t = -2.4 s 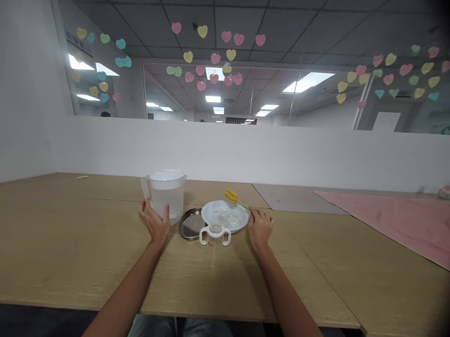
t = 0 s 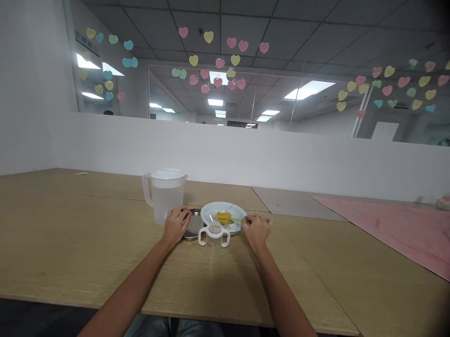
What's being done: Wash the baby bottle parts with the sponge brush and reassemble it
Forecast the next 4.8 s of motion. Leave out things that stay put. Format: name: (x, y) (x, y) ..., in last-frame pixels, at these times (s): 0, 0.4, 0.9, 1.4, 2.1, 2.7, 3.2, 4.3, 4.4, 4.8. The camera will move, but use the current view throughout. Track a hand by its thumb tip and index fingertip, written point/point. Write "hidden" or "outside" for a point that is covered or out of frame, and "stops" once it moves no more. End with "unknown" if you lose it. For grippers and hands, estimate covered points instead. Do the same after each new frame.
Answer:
yellow sponge brush with green handle: (233, 220) (230, 219) (229, 215) (241, 210) (234, 215) (245, 210) (241, 218) (230, 214) (228, 213) (242, 210)
left hand: (190, 215)/(192, 214) (199, 221)/(203, 215) (203, 224)/(206, 217) (203, 226)/(206, 218) (203, 226)/(207, 219) (203, 225)/(207, 218) (203, 227)/(207, 218) (208, 234)/(213, 223) stops
right hand: (249, 218)/(245, 220) (246, 219)/(241, 220) (245, 218)/(241, 217) (254, 213)/(251, 213) (248, 216)/(244, 217) (257, 214)/(254, 214) (251, 218)/(248, 219) (246, 217)/(242, 216) (245, 217)/(240, 215) (257, 215)/(253, 214)

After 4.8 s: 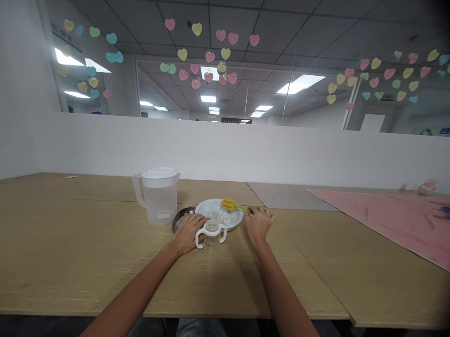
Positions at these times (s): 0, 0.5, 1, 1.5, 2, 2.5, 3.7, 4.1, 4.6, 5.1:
yellow sponge brush with green handle: (237, 206) (245, 200) (245, 201) (247, 201) (244, 199) (214, 200) (222, 201) (229, 204) (224, 215) (223, 212)
clear bottle nipple: hidden hidden hidden (227, 213) (206, 188) (179, 196) (183, 210) (188, 218) hidden hidden
left hand: (206, 233)/(211, 221) (200, 209)/(205, 207) (219, 213)/(224, 210) (227, 218)/(222, 216) (211, 195)/(208, 186) (181, 198)/(179, 196) (184, 215)/(183, 210) (187, 220)/(187, 222) (193, 216)/(194, 215) (202, 225)/(206, 217)
right hand: (251, 210)/(248, 210) (258, 211)/(254, 207) (258, 213)/(254, 209) (259, 213)/(255, 209) (258, 210)/(254, 208) (234, 213)/(231, 206) (238, 212)/(234, 209) (242, 213)/(239, 209) (238, 213)/(233, 214) (240, 211)/(236, 211)

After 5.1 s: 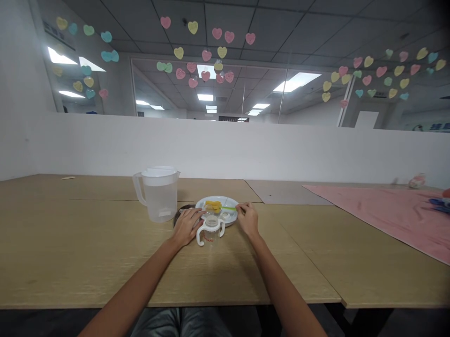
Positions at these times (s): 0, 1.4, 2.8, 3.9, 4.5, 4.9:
left hand: (202, 221)/(206, 214) (208, 228)/(208, 216) (207, 227)/(211, 214) (201, 222)/(208, 211) (198, 221)/(207, 209) (201, 223)/(208, 211)

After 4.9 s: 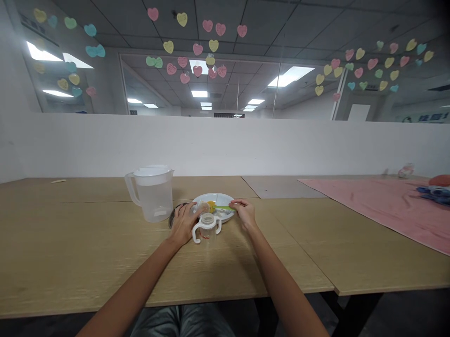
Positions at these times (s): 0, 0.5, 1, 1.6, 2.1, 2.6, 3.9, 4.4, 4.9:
yellow sponge brush with green handle: (218, 207) (213, 205) (215, 200) (212, 202) (217, 206) (214, 206) (217, 205) (218, 204) (223, 197)
clear bottle cap: (204, 208) (199, 205) (191, 202) (188, 203) (195, 207) (195, 206) (186, 213) stops
left hand: (197, 220)/(204, 209) (195, 217)/(203, 205) (188, 209)/(187, 198) (182, 208)/(183, 198) (194, 215)/(194, 202) (193, 214)/(195, 200) (187, 215)/(184, 209) (188, 215)/(189, 216) (189, 216)/(189, 223)
right hand: (230, 204)/(231, 202) (229, 202)/(231, 202) (233, 199)/(235, 199) (235, 195)/(231, 204) (243, 193)/(238, 206) (234, 196)/(234, 206) (239, 197)/(238, 209) (241, 197)/(240, 209) (247, 196)/(244, 208)

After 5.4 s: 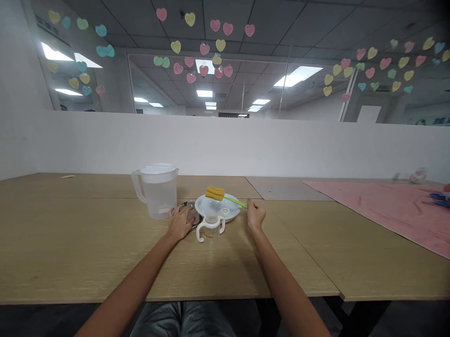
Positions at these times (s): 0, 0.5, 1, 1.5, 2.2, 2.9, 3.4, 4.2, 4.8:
yellow sponge brush with green handle: (226, 197) (228, 196) (232, 195) (231, 198) (237, 200) (236, 206) (231, 207) (223, 205) (223, 206)
left hand: (194, 217)/(195, 210) (196, 219)/(196, 218) (197, 218)/(196, 219) (197, 218)/(197, 222) (197, 219)/(196, 222) (198, 218)/(197, 222) (194, 213)/(195, 213) (202, 216)/(205, 210) (207, 224)/(210, 214)
right hand: (250, 197)/(245, 208) (252, 197)/(247, 208) (254, 197)/(250, 205) (252, 197)/(250, 203) (257, 195)/(254, 204) (243, 197)/(242, 205) (247, 195)/(247, 206) stops

